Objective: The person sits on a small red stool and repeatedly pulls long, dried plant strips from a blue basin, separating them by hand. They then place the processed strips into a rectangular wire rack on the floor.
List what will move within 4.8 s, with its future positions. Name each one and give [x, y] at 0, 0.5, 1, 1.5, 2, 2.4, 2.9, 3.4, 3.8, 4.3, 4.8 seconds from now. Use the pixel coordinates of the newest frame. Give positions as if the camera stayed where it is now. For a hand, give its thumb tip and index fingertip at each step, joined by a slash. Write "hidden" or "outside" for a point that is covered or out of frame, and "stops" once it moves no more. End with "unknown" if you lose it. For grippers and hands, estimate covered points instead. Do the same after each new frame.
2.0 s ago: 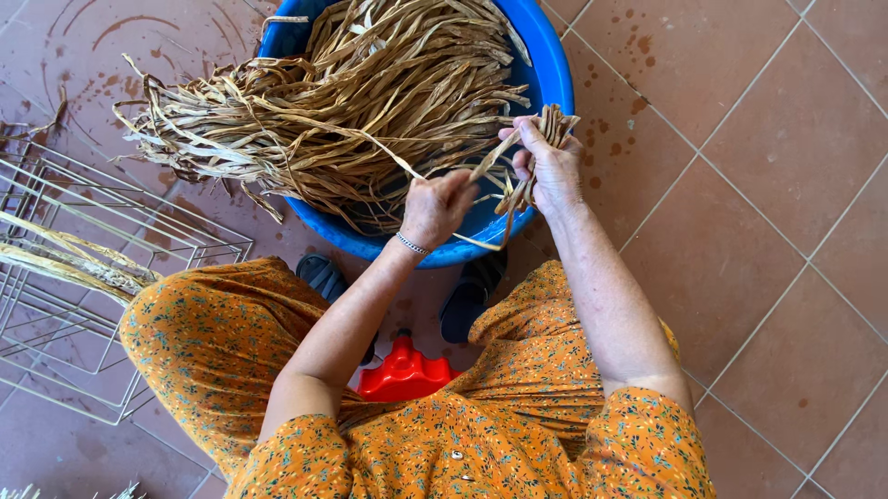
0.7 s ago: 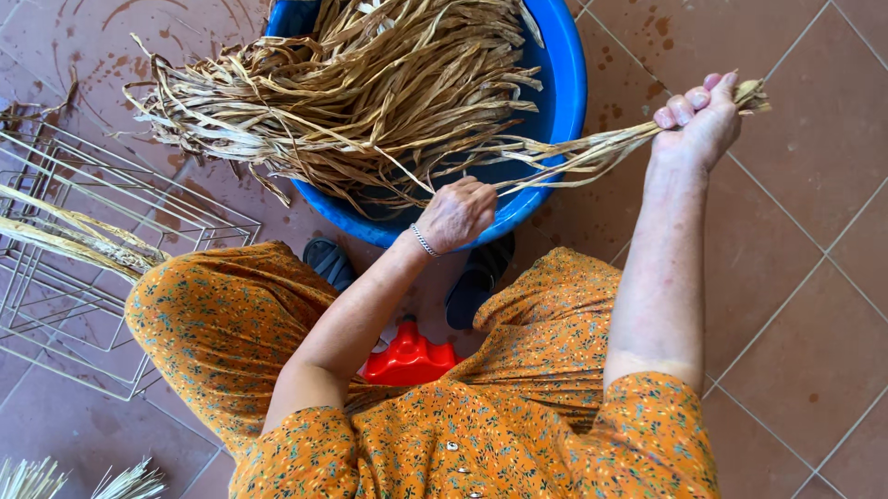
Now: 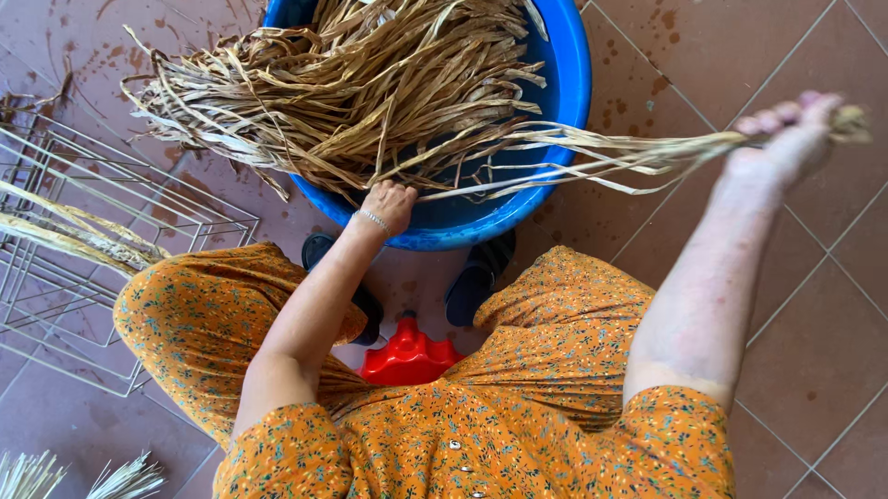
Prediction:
bundle of dried plant strips: [652, 152] [566, 159] [524, 186] [507, 158] [511, 170] [506, 201] [550, 110] [574, 112] [610, 109] [583, 148] [550, 169]
left hand: [412, 202]/[413, 198] [468, 137]/[463, 137] [474, 194]/[477, 181] [460, 188]/[455, 161] [465, 130]/[477, 135] [501, 160]/[501, 151] [524, 125]/[524, 137] [474, 188]/[472, 189] [406, 204]/[399, 199] [412, 190]/[417, 189] [460, 144]/[455, 141]
right hand: [851, 93]/[812, 97] [605, 75]/[601, 91] [523, 123]/[515, 133] [476, 140]/[478, 139] [500, 122]/[486, 107] [510, 135]/[493, 137] [590, 43]/[567, 57] outside/[674, 12] [824, 14]/[798, 17] [671, 81]/[645, 87] [565, 99]/[572, 103]

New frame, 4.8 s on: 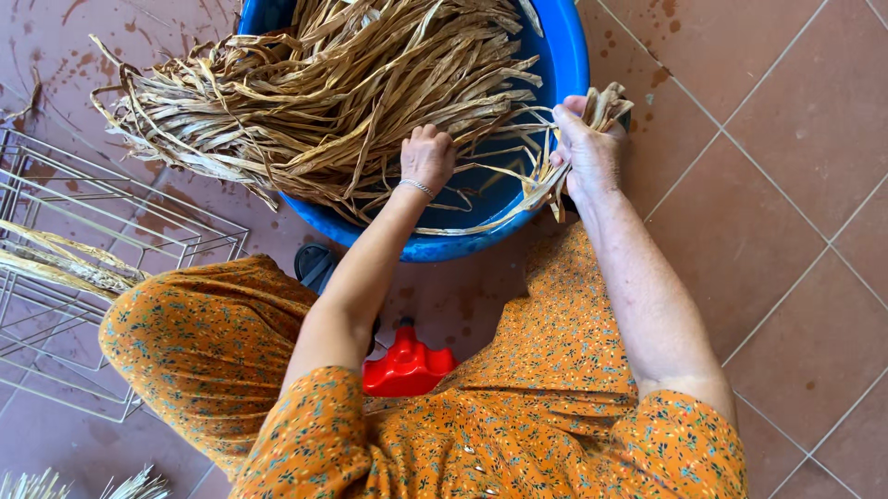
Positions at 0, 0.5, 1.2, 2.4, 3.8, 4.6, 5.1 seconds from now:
bundle of dried plant strips: [548, 177] [533, 170] [530, 173] [640, 149] [554, 186] [556, 145] [585, 147]
left hand: [453, 148]/[448, 146] [458, 191]/[465, 176] [512, 141]/[515, 141] [422, 221]/[421, 216] [470, 131]/[472, 129] [543, 139]/[547, 154] [514, 196]/[510, 196]
right hand: [563, 105]/[570, 108] [551, 109]/[538, 98] [531, 122]/[524, 113] [886, 90]/[862, 84] [568, 113]/[558, 113] [583, 87]/[570, 94] [710, 52]/[691, 56]

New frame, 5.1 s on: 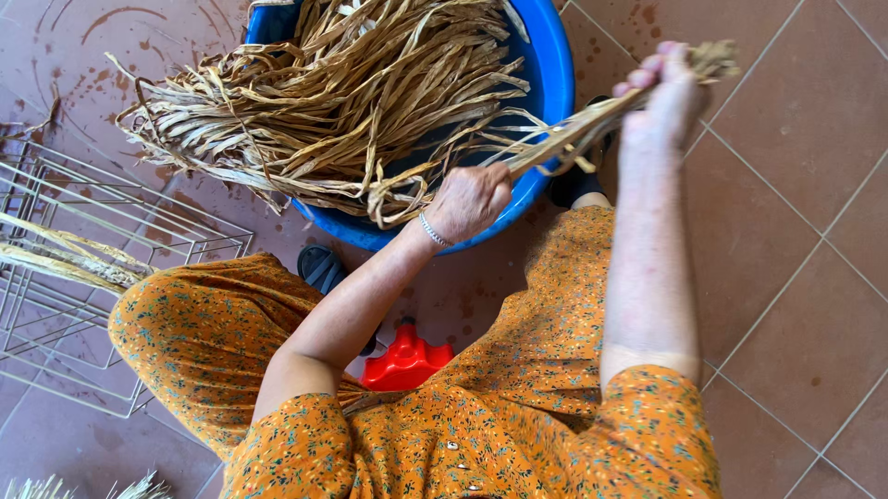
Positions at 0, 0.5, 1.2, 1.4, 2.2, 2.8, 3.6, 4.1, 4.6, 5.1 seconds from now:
bundle of dried plant strips: [569, 136] [617, 133] [601, 130] [586, 130] [569, 151] [573, 150] [522, 172] [538, 124] [589, 142] [624, 138]
left hand: [504, 183]/[500, 184] [439, 205]/[438, 200] [379, 169]/[371, 169] [405, 176]/[391, 181] [421, 39]/[430, 39] [431, 189]/[430, 185] [466, 149]/[473, 144] [508, 127]/[517, 119] [518, 163]/[518, 170] [435, 194]/[434, 196]
right hand: [681, 43]/[663, 48] [808, 69]/[791, 65] [729, 57]/[707, 60] [689, 52]/[667, 57] [612, 61]/[604, 67] [612, 71]/[597, 78] [511, 113]/[505, 110] [515, 105]/[516, 109] [672, 53]/[656, 63] [784, 73]/[760, 84]

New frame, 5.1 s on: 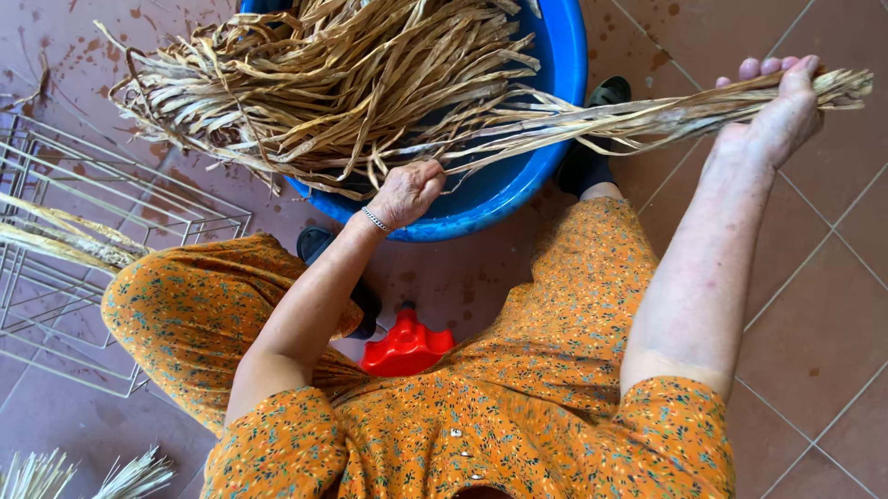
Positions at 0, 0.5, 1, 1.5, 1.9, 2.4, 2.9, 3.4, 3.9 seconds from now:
bundle of dried plant strips: [638, 122] [624, 178] [591, 188] [544, 180] [543, 168] [574, 136] [636, 125] [644, 99] [659, 90]
left hand: [438, 177]/[437, 179] [419, 165]/[423, 169] [468, 134]/[460, 128] [504, 150]/[504, 135] [539, 99]/[538, 100] [552, 111]/[552, 130] [508, 172]/[507, 178] [439, 173]/[439, 175] [396, 172]/[398, 173]
right hand: [812, 55]/[786, 66] [787, 91]/[749, 129] [678, 81]/[655, 108] [555, 93]/[555, 100] [546, 88]/[540, 90] [624, 43]/[618, 62] [772, 40]/[760, 54] [857, 0]/[838, 19] outside/[830, 7]

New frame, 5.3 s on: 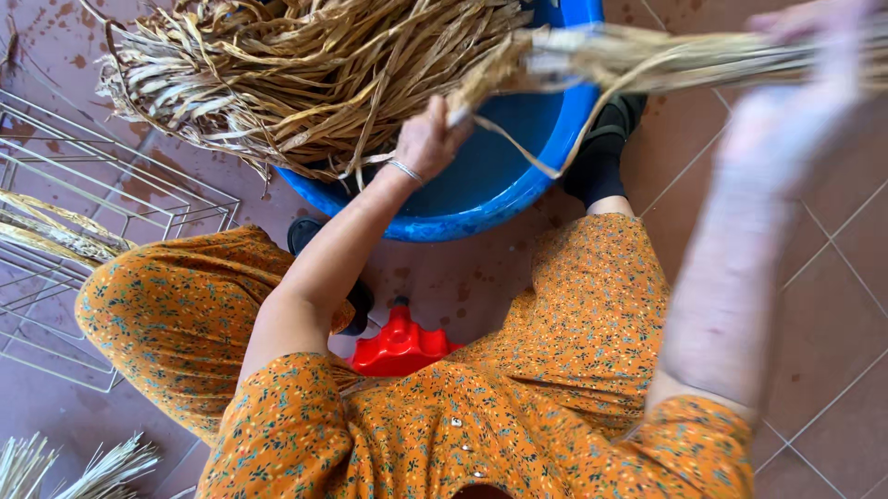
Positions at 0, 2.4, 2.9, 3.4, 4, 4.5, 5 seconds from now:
bundle of dried plant strips: [645, 58] outside [237, 47] outside [30, 258] [123, 265] [120, 261]
rectangular wire rack: [90, 236] [90, 236] [90, 236] [90, 236] [90, 236] [90, 236] [85, 268]
left hand: [459, 120]/[440, 113] outside unknown

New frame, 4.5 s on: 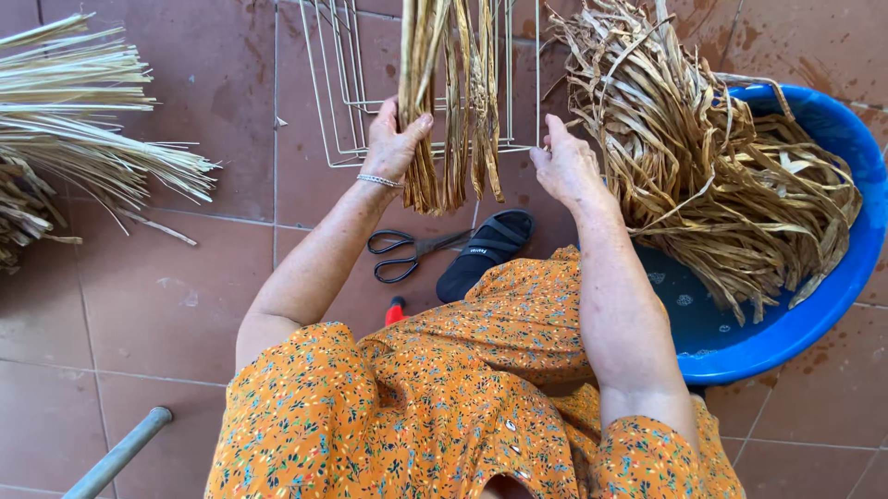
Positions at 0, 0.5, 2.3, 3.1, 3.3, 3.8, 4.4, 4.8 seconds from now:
bundle of dried plant strips: [419, 90] [408, 75] [365, 40] stops
rectangular wire rack: [423, 62] [390, 50] [345, 14] stops
single dried plant strip: hidden hidden hidden [812, 246] [783, 250] [743, 346] [743, 377] [760, 391]
left hand: [431, 119]/[422, 100] [407, 121]/[397, 118] outside [808, 275]/[851, 240] [805, 344]/[847, 316] [811, 428]/[785, 423] [751, 385]/[733, 380] [723, 377]/[708, 373]
right hand: [536, 153]/[549, 119] [491, 177]/[491, 160] [630, 159]/[685, 95] outside outside [834, 442]/[813, 411] [861, 399]/[847, 389] [884, 446]/[876, 433]

